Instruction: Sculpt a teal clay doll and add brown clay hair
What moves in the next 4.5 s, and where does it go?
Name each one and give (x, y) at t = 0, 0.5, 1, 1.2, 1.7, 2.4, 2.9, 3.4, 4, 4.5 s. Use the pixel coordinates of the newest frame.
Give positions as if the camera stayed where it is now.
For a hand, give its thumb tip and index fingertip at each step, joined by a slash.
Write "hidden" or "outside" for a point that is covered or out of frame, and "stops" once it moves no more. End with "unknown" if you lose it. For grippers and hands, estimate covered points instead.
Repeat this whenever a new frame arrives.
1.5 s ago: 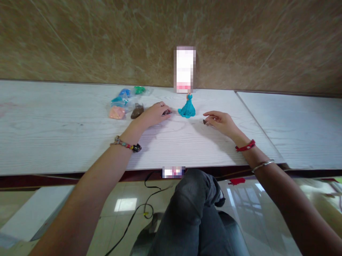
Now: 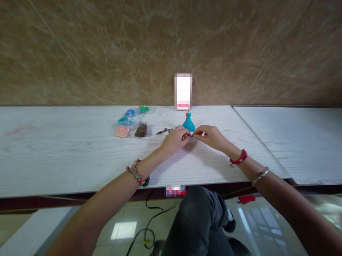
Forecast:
brown clay hair piece: (191, 136) (195, 141) (197, 139) (195, 139) (195, 140) (194, 140) (195, 140) (195, 141) (195, 138) (195, 101)
left hand: (189, 137)/(190, 139) (187, 136)/(186, 135) (182, 132)/(183, 133) (180, 132)/(182, 134) (182, 133)/(184, 135) (190, 144)/(193, 143) (190, 144)/(193, 143) (190, 145)/(193, 143) (188, 141)/(190, 139) (178, 114)/(181, 111)
right hand: (195, 135)/(192, 137) (195, 139)/(197, 142) (203, 143)/(193, 143) (203, 143)/(192, 143) (205, 142)/(193, 138) (202, 142)/(191, 141) (203, 140)/(194, 139) (197, 138)/(195, 139) (197, 135)/(199, 140) (194, 99)/(192, 99)

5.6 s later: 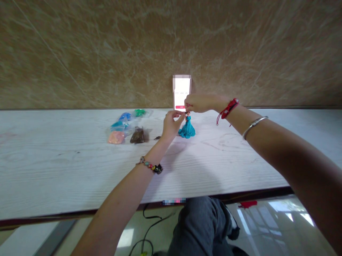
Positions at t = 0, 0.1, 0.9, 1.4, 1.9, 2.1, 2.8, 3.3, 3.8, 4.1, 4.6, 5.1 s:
brown clay hair piece: (188, 111) (188, 111) (199, 130) (202, 124) (200, 120) (201, 118) (192, 113) (190, 116) stops
left hand: (184, 114)/(184, 115) (184, 114)/(184, 115) (196, 132)/(196, 134) (189, 120)/(187, 113) (191, 118)/(191, 117) (191, 118)/(191, 118) (191, 120)/(191, 120) (192, 121)/(188, 119) (192, 121)/(189, 119) (192, 121)/(189, 119) (192, 121)/(189, 119) (189, 117)/(189, 119)
right hand: (186, 111)/(189, 112) (186, 111)/(189, 113) (204, 131)/(201, 132) (204, 126)/(202, 127) (202, 121)/(201, 122) (203, 119)/(200, 120) (197, 109)/(198, 112) (187, 112)/(189, 113) (187, 113)/(188, 112) (186, 112)/(186, 113) (191, 113)/(189, 112) (194, 115)/(191, 114)

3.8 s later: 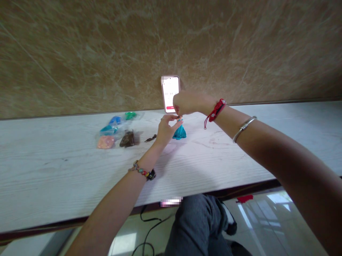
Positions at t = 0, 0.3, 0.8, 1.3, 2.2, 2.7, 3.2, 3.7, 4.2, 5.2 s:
left hand: (181, 121)/(179, 119) (181, 121)/(179, 119) (181, 121)/(178, 119) (178, 118)/(179, 120) (176, 118)/(180, 120) (182, 120)/(180, 120) (182, 121)/(179, 120) (182, 122)/(179, 121) (185, 130)/(185, 129) (188, 142)/(188, 144)
right hand: (176, 113)/(177, 113) (175, 113)/(175, 113) (179, 113)/(178, 112) (182, 115)/(180, 115) (183, 112)/(180, 114) (182, 114)/(182, 115) (180, 116)/(183, 117) (177, 113)/(177, 115) (200, 141)/(199, 144) (191, 142)/(191, 142)

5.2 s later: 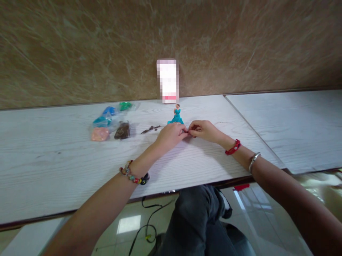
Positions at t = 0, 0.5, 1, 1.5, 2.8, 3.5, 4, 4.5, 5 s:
small brown clay strand: (188, 132) (186, 130) (192, 126) (185, 131) (193, 135) (194, 130) (197, 130) (195, 130) (194, 134)
left hand: (187, 134)/(186, 136) (184, 132)/(184, 135) (166, 125)/(166, 132) (155, 128)/(155, 129) (166, 128)/(164, 133) (166, 127)/(164, 130) (166, 127)/(164, 128) stops
right hand: (190, 133)/(189, 134) (188, 132)/(186, 134) (190, 124)/(191, 126) (187, 132)/(185, 134) (196, 143)/(190, 137) (197, 132)/(192, 132) (197, 131)/(196, 134) (196, 131)/(193, 133) (197, 135)/(192, 136)

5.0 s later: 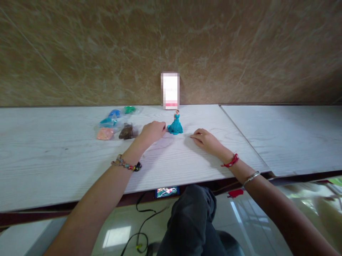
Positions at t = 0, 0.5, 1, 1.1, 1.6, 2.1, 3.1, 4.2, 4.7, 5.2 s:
left hand: (165, 129)/(164, 130) (165, 129)/(163, 130) (164, 129)/(163, 130) (164, 129)/(163, 130) (165, 129)/(163, 130) (164, 129)/(163, 129) (164, 129)/(162, 130) (184, 147)/(187, 143) stops

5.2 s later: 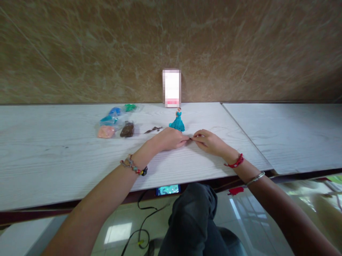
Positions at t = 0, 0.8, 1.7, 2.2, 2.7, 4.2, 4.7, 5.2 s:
small brown clay strand: (190, 139) (192, 140) (193, 140) (191, 138) (192, 137) (192, 136) (184, 138) (183, 141)
left hand: (187, 142)/(187, 142) (187, 141)/(186, 141) (183, 137)/(182, 137) (183, 137)/(183, 137) (183, 138)/(184, 138) (189, 137)/(189, 137) (181, 137)/(181, 138) (176, 130)/(173, 133)
right hand: (196, 141)/(190, 141) (197, 141)/(192, 141) (195, 147)/(192, 143) (195, 147)/(189, 140) (196, 139)/(190, 138) (193, 137)/(190, 134) (190, 143)/(184, 139) (189, 146)/(182, 141)

